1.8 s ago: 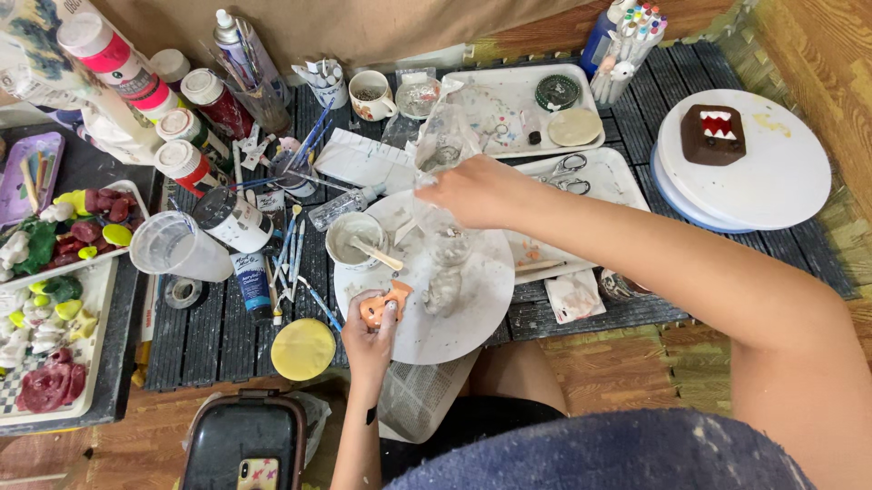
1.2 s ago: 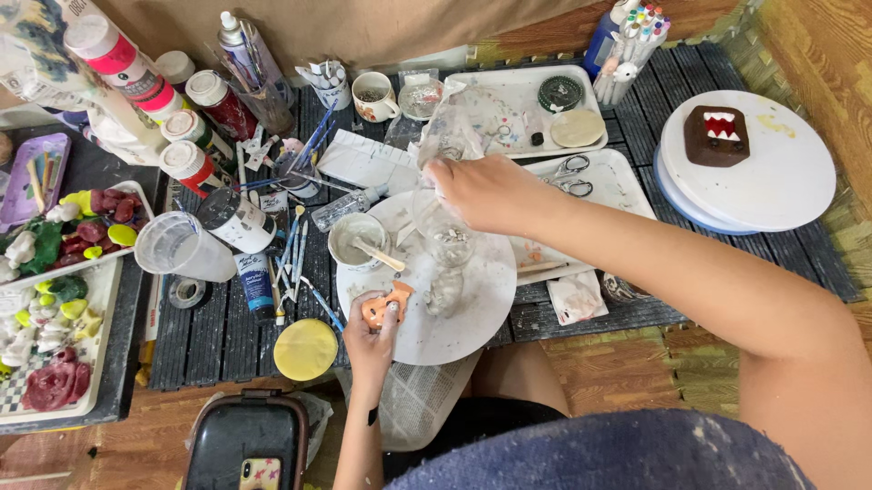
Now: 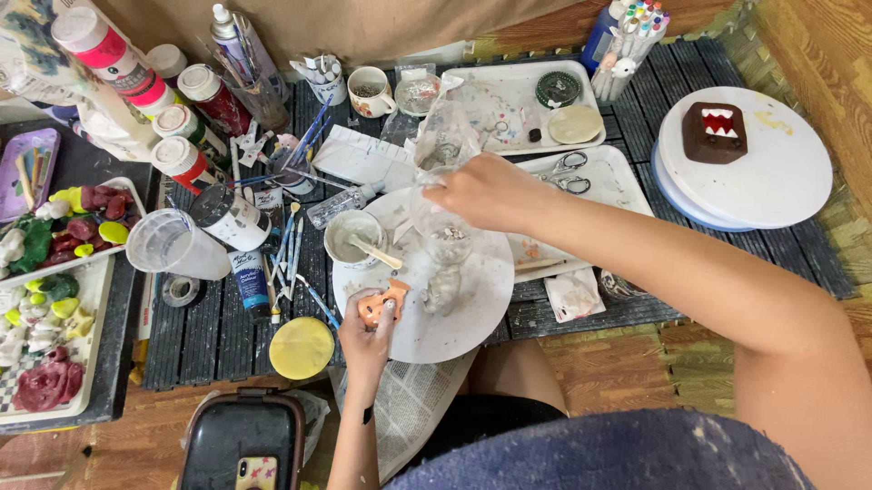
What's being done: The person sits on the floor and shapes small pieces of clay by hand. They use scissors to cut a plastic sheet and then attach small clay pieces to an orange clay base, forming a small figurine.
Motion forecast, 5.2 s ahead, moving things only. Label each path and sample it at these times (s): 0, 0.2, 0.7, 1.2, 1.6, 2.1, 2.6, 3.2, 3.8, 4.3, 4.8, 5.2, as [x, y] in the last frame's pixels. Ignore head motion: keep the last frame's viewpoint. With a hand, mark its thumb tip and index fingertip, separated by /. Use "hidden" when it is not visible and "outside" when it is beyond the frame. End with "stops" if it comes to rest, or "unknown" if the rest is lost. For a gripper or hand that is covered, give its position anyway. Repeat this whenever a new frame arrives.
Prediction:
right hand: [456, 198]/[438, 193] [455, 206]/[444, 203] [458, 213]/[432, 193] [450, 213]/[437, 192] [459, 190]/[444, 179] [455, 202]/[427, 183] [451, 207]/[438, 194] [461, 188]/[440, 170] [461, 191]/[444, 174] [470, 211]/[434, 188] [458, 216]/[434, 199] [434, 298]/[423, 272]

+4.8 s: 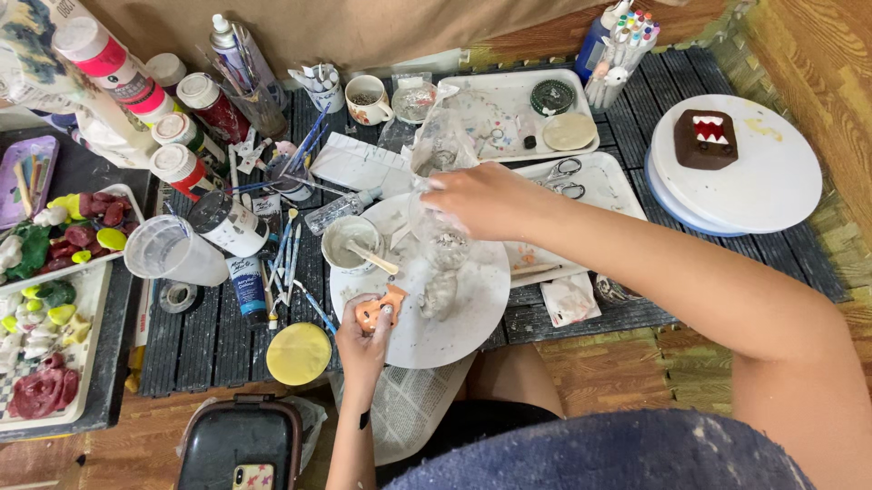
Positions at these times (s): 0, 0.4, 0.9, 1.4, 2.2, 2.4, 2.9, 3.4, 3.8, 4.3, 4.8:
orange clay figurine head: [368, 313] [369, 313] [402, 276] [432, 225] [412, 169] [412, 175] [402, 183] [409, 194] [410, 203] [361, 191] [387, 224]
small orange clay body piece: [392, 295] [400, 299] [434, 259] [482, 204] [468, 166] [468, 169] [458, 162] [450, 186] [447, 192] [467, 191] [455, 187]
small pinch of gray clay: hidden hidden hidden hidden [451, 178] [439, 183] [438, 187] hidden hidden hidden [431, 212]
left hand: [386, 309]/[377, 298] [383, 308]/[382, 295] [424, 271]/[414, 255] [445, 237]/[436, 193] [433, 178]/[410, 140] [431, 184]/[408, 143] [425, 192]/[400, 153] [431, 203]/[403, 157] [439, 201]/[403, 174] [387, 188]/[381, 173] [430, 215]/[407, 204]
right hand: [457, 220]/[433, 204] [434, 302]/[423, 276] [449, 274]/[448, 263] [473, 217]/[471, 194] [447, 177]/[448, 167] [445, 179]/[449, 167] [445, 178]/[443, 161] [438, 193]/[436, 180] [438, 197]/[435, 183] [453, 203]/[452, 192] [458, 210]/[457, 202]

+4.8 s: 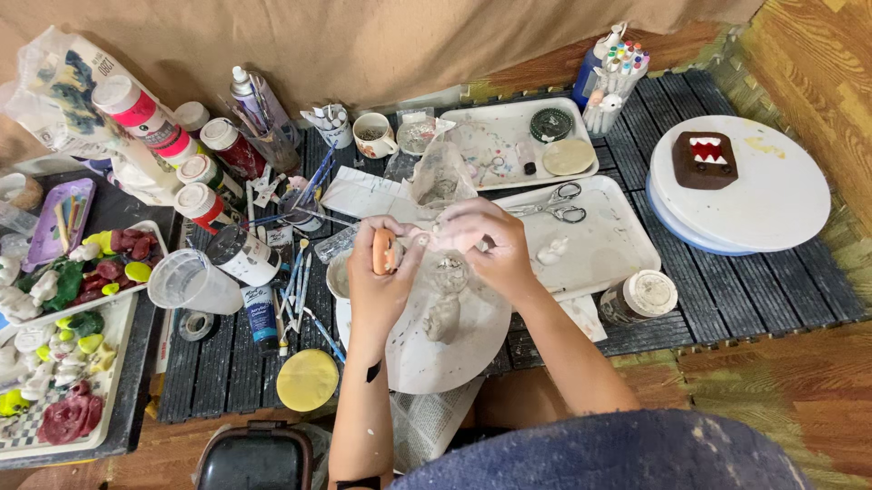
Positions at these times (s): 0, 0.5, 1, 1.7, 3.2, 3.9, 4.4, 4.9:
orange clay figurine head: [383, 252] [382, 252] [393, 260] [375, 255] [381, 254] [382, 260] [398, 258] [375, 283]
small orange clay body piece: [446, 215] [433, 211] [425, 222] [430, 221] [419, 218] [421, 206] [439, 222] [479, 212]
small pinch of gray clay: [424, 240] [422, 241] [427, 241] [417, 239] [421, 235] [414, 234] [429, 236] [408, 264]
left hand: [423, 242]/[401, 233] [422, 241]/[399, 230] [425, 245]/[405, 238] [417, 244]/[397, 237] [422, 238]/[398, 238] [414, 237]/[392, 241] [425, 241]/[402, 241] [399, 269]/[388, 265]
right hand: [449, 237]/[447, 229] [438, 234]/[435, 223] [443, 240]/[441, 231] [434, 244]/[437, 232] [442, 237]/[443, 223] [448, 230]/[445, 219] [449, 227]/[450, 208] [500, 218]/[505, 210]

